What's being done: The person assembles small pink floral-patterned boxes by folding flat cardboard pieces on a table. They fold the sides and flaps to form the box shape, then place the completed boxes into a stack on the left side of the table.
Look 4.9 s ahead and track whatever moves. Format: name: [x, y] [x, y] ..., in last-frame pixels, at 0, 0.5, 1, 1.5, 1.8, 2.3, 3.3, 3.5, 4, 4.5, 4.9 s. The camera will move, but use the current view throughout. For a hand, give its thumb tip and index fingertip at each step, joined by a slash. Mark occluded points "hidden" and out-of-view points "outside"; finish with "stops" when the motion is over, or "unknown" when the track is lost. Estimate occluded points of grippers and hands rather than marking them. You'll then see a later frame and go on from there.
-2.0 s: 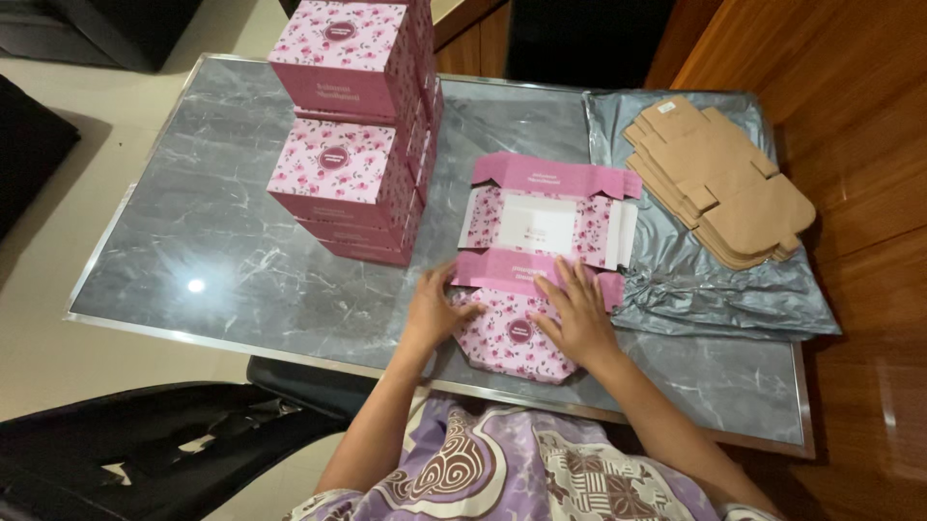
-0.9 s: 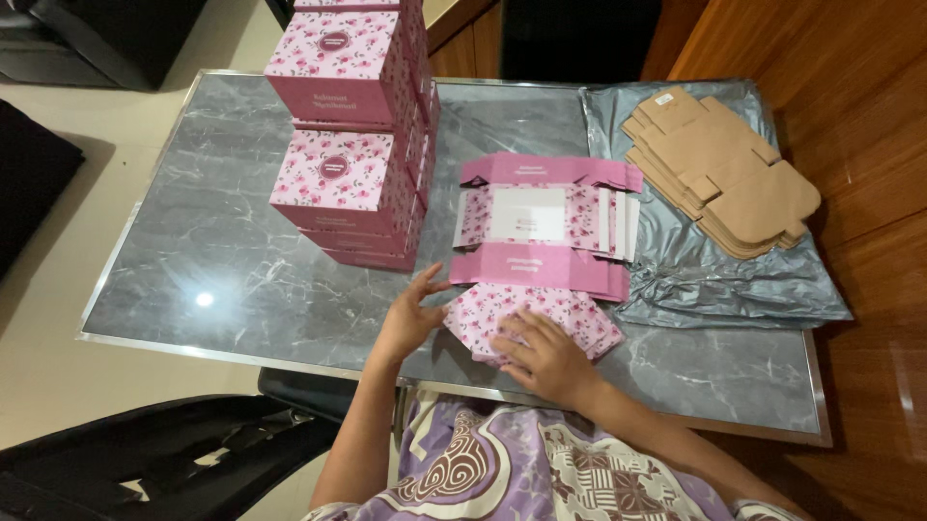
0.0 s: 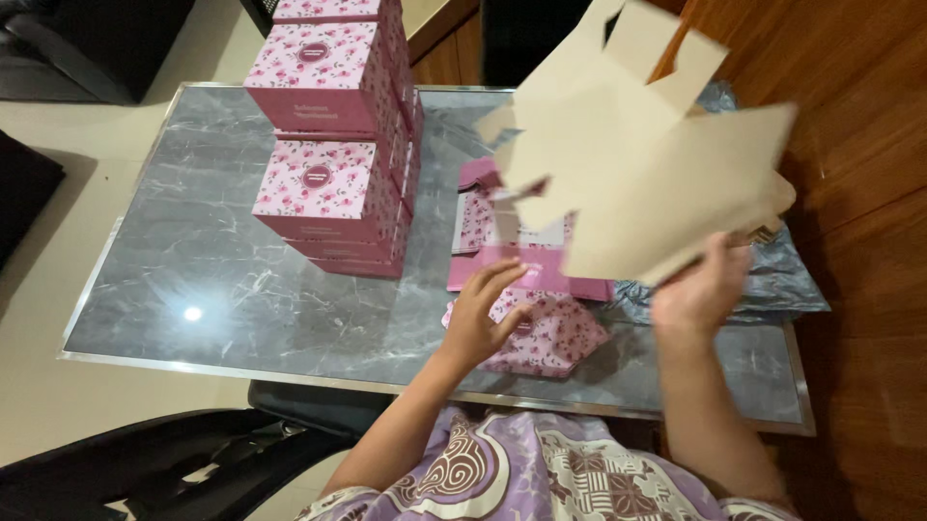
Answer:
pink floral cardboard box: [637, 145] [512, 196] [519, 201] [520, 198] [519, 195] [519, 197] [519, 200] [518, 201] [519, 236] stops
left hand: [530, 309]/[524, 267] [523, 304]/[520, 278] [513, 315]/[500, 292] [526, 299]/[513, 293] [509, 304]/[494, 293] [504, 304]/[461, 258] [524, 301]/[526, 260] [516, 294]/[520, 257] [515, 343]/[516, 310] [513, 342]/[465, 282] [485, 317]/[447, 266]
right hand: [714, 235]/[722, 226] [572, 298]/[568, 283] [561, 299]/[570, 293] [542, 300]/[560, 291] [560, 295]/[578, 283] [567, 293]/[610, 245] [542, 292]/[545, 256] [548, 284]/[548, 250] [558, 322]/[559, 302] [537, 319]/[535, 281] [528, 324]/[519, 292]

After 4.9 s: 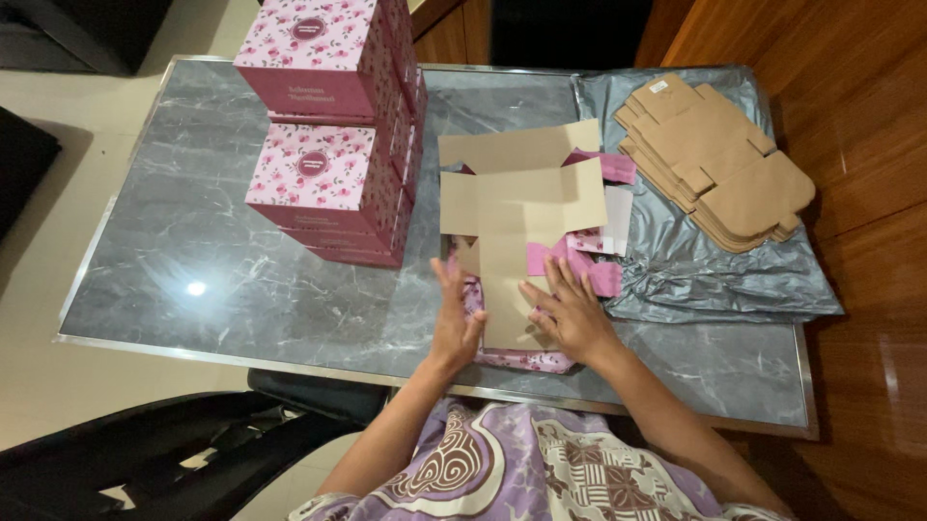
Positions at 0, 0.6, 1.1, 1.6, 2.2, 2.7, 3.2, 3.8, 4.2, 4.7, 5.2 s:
pink floral cardboard box: [521, 232] [522, 235] [529, 240] [528, 238] [535, 249] [538, 251] [538, 251] [536, 255] [541, 255] [553, 253] [554, 271]
left hand: [488, 309]/[450, 257] [504, 269]/[506, 236] [499, 267]/[460, 220] [531, 263]/[515, 206] [512, 222]/[516, 200] [514, 226]/[471, 180] [513, 208]/[518, 164] [537, 200]/[505, 146] [479, 214]/[460, 169] [477, 223]/[453, 178] [481, 225]/[448, 185]
right hand: [532, 317]/[523, 284] [557, 273]/[542, 253] [552, 279]/[565, 231] [552, 281]/[533, 242] [562, 218]/[557, 207] [562, 229]/[567, 177] [540, 206]/[540, 168] [542, 176]/[550, 138] [518, 185]/[528, 132] [544, 166]/[530, 119] [553, 192]/[549, 191]

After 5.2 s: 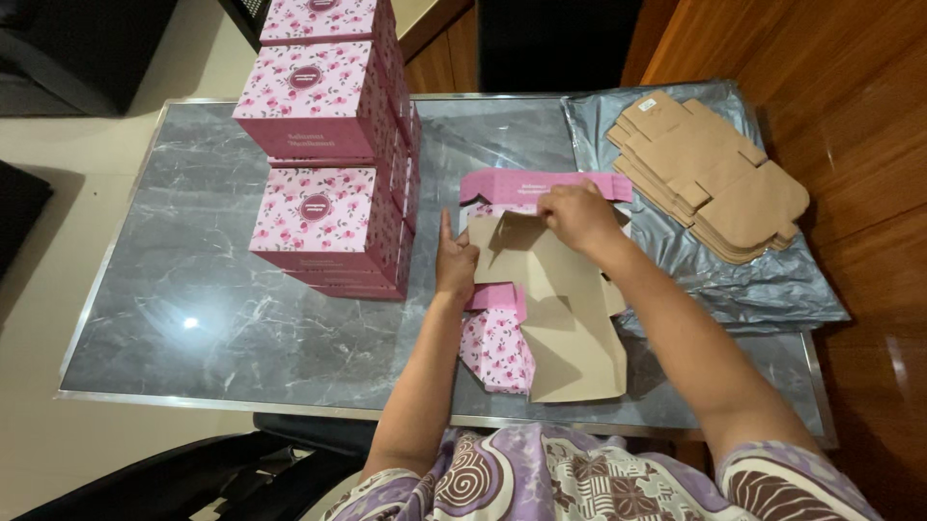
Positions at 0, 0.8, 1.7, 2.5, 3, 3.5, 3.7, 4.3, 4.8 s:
pink floral cardboard box: [553, 292] [543, 267] [526, 249] [542, 248] [539, 256] [548, 266] [549, 269] [547, 266] [526, 245]
left hand: [478, 250]/[443, 212] [479, 255]/[480, 236] [445, 252]/[458, 244] [474, 289]/[473, 277] [432, 276]/[449, 262] [457, 299]/[462, 268] [459, 296]/[465, 272] [499, 349]/[496, 315] [526, 306]/[522, 297]
right hand: [548, 216]/[544, 215] [558, 324]/[544, 297] [599, 318]/[642, 275] [602, 290]/[632, 228] [636, 289]/[643, 262] [549, 333]/[545, 318] [553, 360]/[548, 336] [561, 304]/[562, 296] [564, 317]/[581, 277]

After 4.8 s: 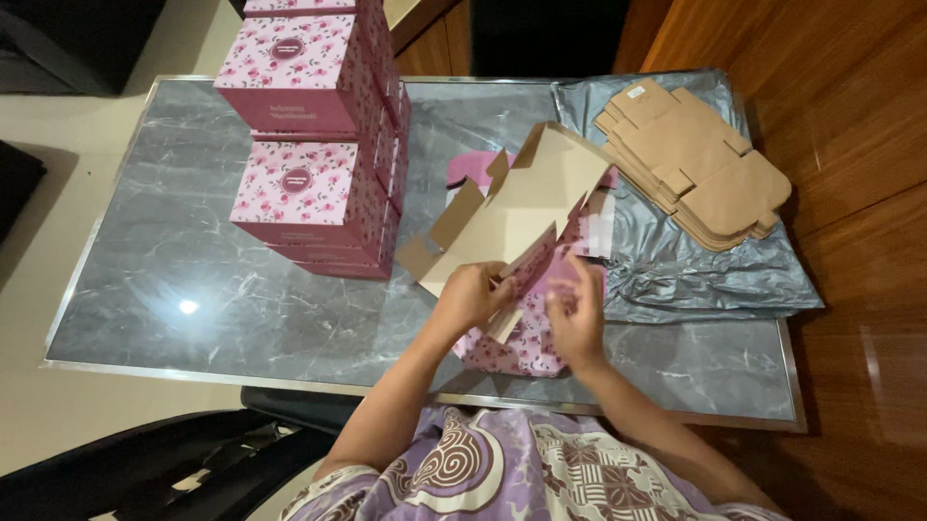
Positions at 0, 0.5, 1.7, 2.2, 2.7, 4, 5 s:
pink floral cardboard box: [514, 224] [533, 229] [530, 212] [532, 214] [532, 214] [531, 226] [519, 235]
left hand: [513, 284]/[510, 276] [539, 282]/[547, 273] [541, 256]/[543, 243] [544, 264]/[549, 254] [546, 275]/[557, 260] [525, 260]/[520, 250] [539, 275]/[538, 274]
right hand: [550, 296]/[567, 256] [544, 317]/[576, 288] [543, 312]/[538, 302] [544, 310]/[542, 298] [539, 302]/[554, 273] [568, 297]/[578, 293] [575, 291]/[584, 292]

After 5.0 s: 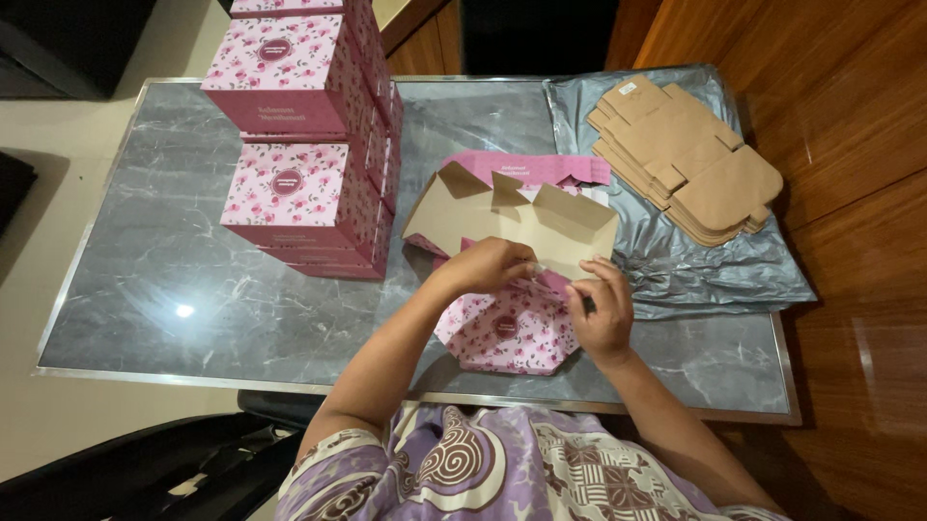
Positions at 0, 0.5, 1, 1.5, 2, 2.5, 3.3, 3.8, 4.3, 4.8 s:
pink floral cardboard box: [511, 232] [508, 229] [505, 231] [508, 221] [510, 230] [513, 229] [515, 264] [518, 268] [511, 269] [520, 264]
left hand: [532, 271]/[532, 271] [534, 288]/[542, 279] [474, 267]/[471, 243] [494, 277]/[501, 271] [528, 268]/[527, 260] [538, 263]/[544, 254] [524, 265]/[522, 263] [521, 263]/[521, 266] [524, 248]/[528, 240] [529, 239]/[528, 248]
right hand: [568, 287]/[578, 288] [556, 287]/[563, 285] [561, 275]/[564, 271] [561, 269]/[558, 267] [564, 247]/[565, 240] [537, 276]/[554, 254] [542, 283]/[544, 283] [544, 291]/[546, 296] [535, 300]/[538, 300] [541, 292]/[548, 295]

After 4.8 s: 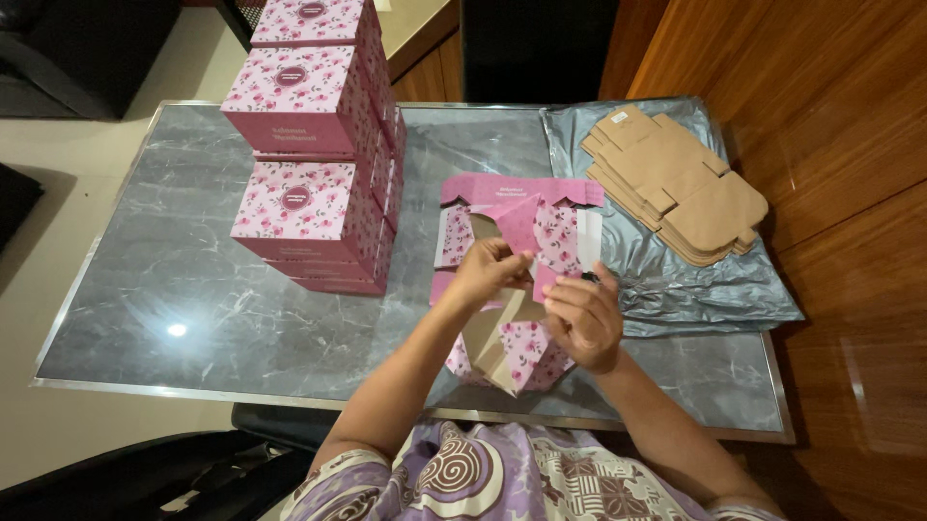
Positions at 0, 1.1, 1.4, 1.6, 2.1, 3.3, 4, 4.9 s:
pink floral cardboard box: [521, 278] [532, 256] [544, 261] [539, 260] [542, 251] [533, 237] stops
left hand: [529, 254]/[529, 263] [521, 289]/[538, 258] [437, 247]/[455, 221] [464, 268]/[472, 230] [501, 275]/[509, 262] [517, 298]/[514, 291] [527, 280]/[509, 266] [524, 296]/[521, 281]
right hand: [542, 304]/[549, 306] [573, 268]/[593, 236] [596, 269]/[593, 252] [599, 260]/[616, 233] [526, 315]/[519, 296] [555, 269]/[562, 255] [554, 266]/[563, 259] [538, 288]/[540, 274]

